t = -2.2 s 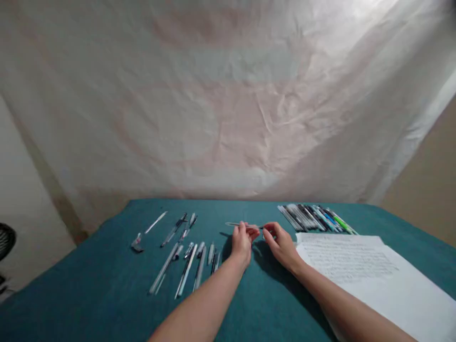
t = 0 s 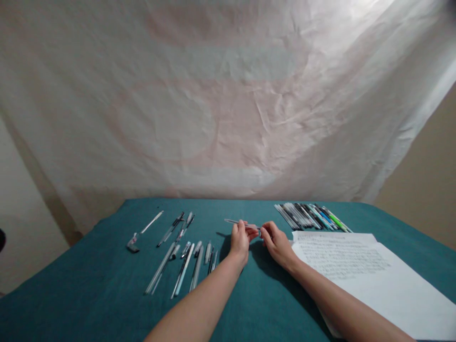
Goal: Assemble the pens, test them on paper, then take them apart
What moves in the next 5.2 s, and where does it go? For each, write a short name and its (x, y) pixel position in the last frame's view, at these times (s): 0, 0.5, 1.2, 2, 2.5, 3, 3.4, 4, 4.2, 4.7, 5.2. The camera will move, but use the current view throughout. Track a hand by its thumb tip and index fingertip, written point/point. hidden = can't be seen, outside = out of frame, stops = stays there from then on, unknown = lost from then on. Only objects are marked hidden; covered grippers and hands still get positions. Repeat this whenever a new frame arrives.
clear pen with black end plug: (242, 224) (244, 224) (249, 220) (333, 238) (394, 266) stops
left hand: (241, 220)/(246, 223) (243, 219)/(247, 223) (246, 217)/(250, 219) (315, 271)/(315, 272) (328, 306)/(333, 296) (327, 302)/(332, 296) stops
right hand: (264, 230)/(263, 232) (264, 230)/(263, 236) (268, 224)/(265, 235) (317, 229)/(307, 220) (368, 258)/(360, 260) (371, 265)/(375, 273) (371, 266)/(375, 274) (370, 266)/(370, 264) (372, 264)/(376, 272) stops

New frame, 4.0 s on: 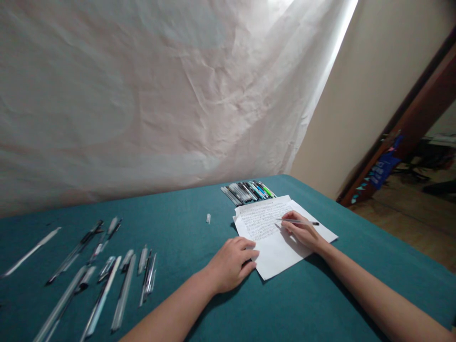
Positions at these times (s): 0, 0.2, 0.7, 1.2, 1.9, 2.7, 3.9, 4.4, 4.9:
clear pen with black end plug: (298, 221) (299, 219) (299, 218) (298, 219) (299, 219) (299, 219) (297, 220) (256, 219) (233, 227)
right hand: (285, 223)/(285, 221) (286, 221)/(289, 226) (286, 221)/(289, 226) (286, 222)/(289, 227) (285, 222)/(289, 227) (286, 223)/(289, 227) (286, 222)/(285, 223) (252, 213)/(243, 215) (229, 231)/(224, 220)

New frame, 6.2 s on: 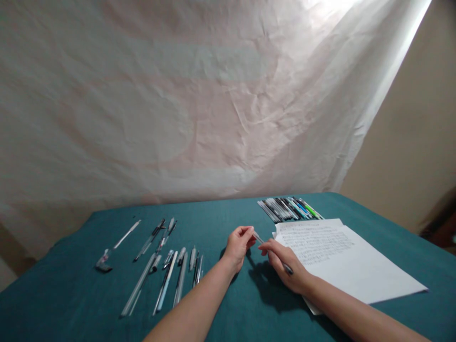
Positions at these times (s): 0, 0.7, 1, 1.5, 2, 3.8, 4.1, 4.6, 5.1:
clear pen with black end plug: (271, 252) (267, 249) (255, 236) (248, 231) hidden (264, 215) stops
small translucent pen cap: (253, 232) (248, 232) (237, 227) (232, 222) hidden hidden hidden hidden hidden
clear click pen barrel with black refill: (164, 239) (164, 239) (164, 239) (164, 239) (164, 239) hidden hidden (184, 227) (192, 231)
left hand: (252, 229)/(254, 231) (255, 231)/(252, 227) (241, 226)/(235, 224) (238, 225)/(228, 222) (239, 227)/(233, 223) (182, 231)/(183, 231) unknown
right hand: (271, 255)/(261, 252) (268, 253)/(257, 249) (270, 247)/(265, 240) (265, 237)/(267, 242) (274, 219)/(273, 220) (247, 245)/(247, 248) stops

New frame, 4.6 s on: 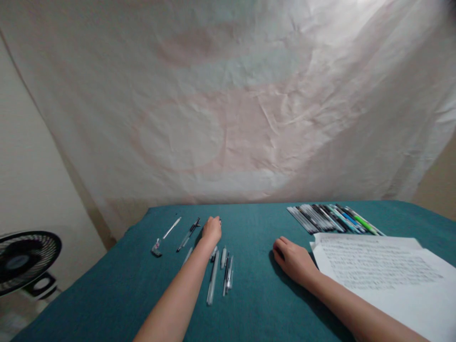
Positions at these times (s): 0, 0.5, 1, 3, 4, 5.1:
clear click pen barrel with black refill: (216, 225) (223, 229) (246, 235) (269, 264) (272, 251) (269, 236)
frosted gray pen grip section: hidden hidden (244, 224) (276, 245) (276, 245) hidden
left hand: (220, 223)/(220, 221) (225, 226)/(228, 227) (251, 234)/(254, 237) (271, 250)/(268, 238) (274, 239)/(275, 237) (273, 238)/(274, 234)
right hand: (278, 250)/(278, 253) (278, 250)/(278, 253) (278, 250)/(277, 252) (278, 250)/(278, 251) (294, 259)/(291, 254) (288, 242)/(282, 243)

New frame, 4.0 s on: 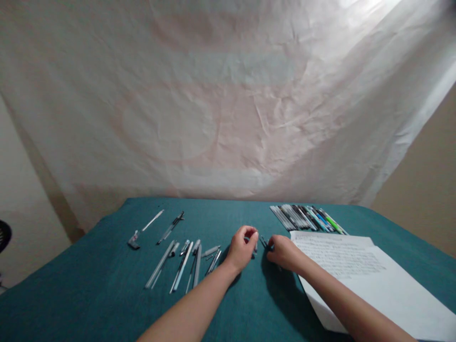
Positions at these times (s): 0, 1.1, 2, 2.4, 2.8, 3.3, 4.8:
clear click pen barrel with black refill: (254, 245) (253, 231) (260, 234) (260, 234) (259, 233) (250, 225) (260, 234)
frosted gray pen grip section: (263, 241) hidden hidden hidden hidden (257, 237) (281, 206)
right hand: (273, 253)/(270, 249) (269, 238)/(263, 239) (283, 213)/(278, 209) (280, 215)/(274, 211) (278, 217)/(271, 214) (258, 248)/(251, 237) (282, 211)/(278, 206)

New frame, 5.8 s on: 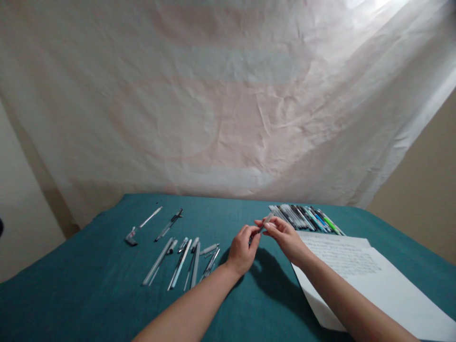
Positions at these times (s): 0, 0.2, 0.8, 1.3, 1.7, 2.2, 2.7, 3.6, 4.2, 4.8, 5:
clear click pen barrel with black refill: (256, 232) (257, 232) (259, 232) (261, 234) (258, 231) (257, 232) (257, 231) (259, 232) (257, 231) (268, 240) (276, 246)
frosted gray pen grip section: (267, 219) (268, 219) (269, 220) (270, 228) (268, 224) (268, 226) (268, 227) (268, 227) (266, 226) (274, 226) (277, 227)
left hand: (259, 236)/(263, 232) (259, 236)/(262, 234) (260, 237)/(263, 233) (262, 240)/(265, 237) (258, 236)/(262, 232) (257, 236)/(261, 233) (257, 237)/(261, 232) (259, 237)/(261, 233) (257, 236)/(259, 234) (276, 256)/(268, 228) (280, 265)/(284, 243)
right hand: (268, 225)/(264, 224) (268, 225)/(264, 225) (276, 221)/(268, 213) (274, 221)/(278, 228) (278, 222)/(268, 216) (277, 224)/(272, 222) (277, 226)/(274, 227) (277, 226)/(267, 221) (273, 223)/(267, 224) (279, 217)/(273, 220) (281, 216)/(275, 223)

